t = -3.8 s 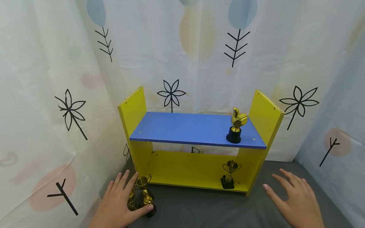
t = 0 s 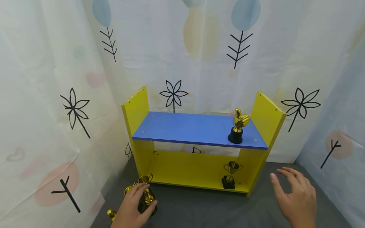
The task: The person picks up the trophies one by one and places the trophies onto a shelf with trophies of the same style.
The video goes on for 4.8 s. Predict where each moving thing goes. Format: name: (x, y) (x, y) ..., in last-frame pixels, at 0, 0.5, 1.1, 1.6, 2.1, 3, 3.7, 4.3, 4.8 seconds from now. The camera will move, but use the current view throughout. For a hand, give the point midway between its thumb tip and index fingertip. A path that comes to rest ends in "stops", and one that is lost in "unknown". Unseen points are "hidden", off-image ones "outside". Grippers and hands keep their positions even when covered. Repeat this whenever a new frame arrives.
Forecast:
right hand: (276, 174) (278, 173) (279, 172) (276, 171) (274, 170) (273, 168) (274, 168) (274, 168) (272, 165)

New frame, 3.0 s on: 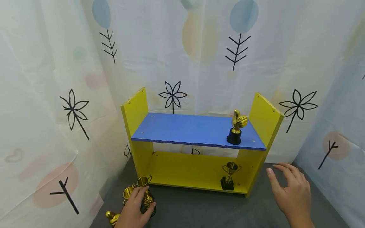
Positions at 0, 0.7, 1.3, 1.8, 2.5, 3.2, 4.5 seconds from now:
left hand: (152, 197) (152, 199) (153, 200) (153, 200) (153, 201) (153, 203) (155, 204)
right hand: (272, 168) (273, 168) (272, 168) (270, 166) (270, 160) (270, 151) (265, 144)

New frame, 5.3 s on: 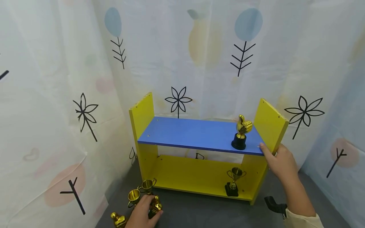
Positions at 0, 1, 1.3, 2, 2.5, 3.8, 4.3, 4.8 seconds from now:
left hand: (159, 207) (160, 206) (160, 206) (161, 207) (163, 209) (166, 205) stops
right hand: (266, 149) (266, 143) stops

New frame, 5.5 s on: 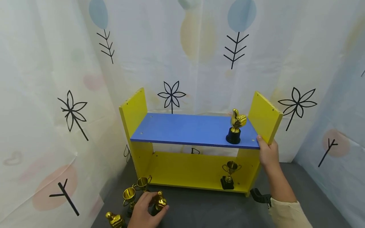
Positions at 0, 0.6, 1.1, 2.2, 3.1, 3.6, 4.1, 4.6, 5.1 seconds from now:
gold thumbs-up trophy with black base: (160, 203) (164, 203) (165, 202) (168, 197) (172, 192) (173, 189) (174, 187) (176, 185) (177, 183)
left hand: (164, 202) (168, 202) (169, 201) (172, 195) (176, 190) (177, 186) (178, 184) (180, 183) (182, 181)

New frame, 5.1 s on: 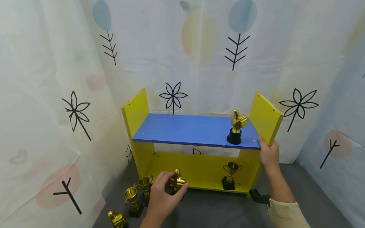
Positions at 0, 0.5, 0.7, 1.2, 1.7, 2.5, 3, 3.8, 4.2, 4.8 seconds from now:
gold thumbs-up trophy with black base: (179, 182) (180, 180) (180, 180) (182, 179) (182, 179) (183, 177) (182, 177) (183, 175) (184, 174) (185, 170)
left hand: (183, 180) (184, 178) (185, 178) (187, 177) (187, 178) (187, 176) (187, 176) (188, 174) (189, 173) (190, 170)

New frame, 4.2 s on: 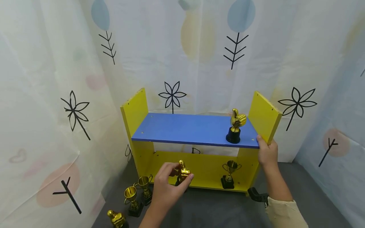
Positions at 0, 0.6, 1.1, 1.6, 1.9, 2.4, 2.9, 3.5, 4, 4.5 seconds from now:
gold thumbs-up trophy with black base: (183, 173) (185, 169) (186, 169) (187, 167) (186, 166) (187, 166) (189, 164) (191, 162) (193, 159) (193, 156)
left hand: (188, 172) (189, 169) (190, 167) (190, 166) (190, 165) (192, 164) (193, 163) (196, 160) (197, 157) (197, 154)

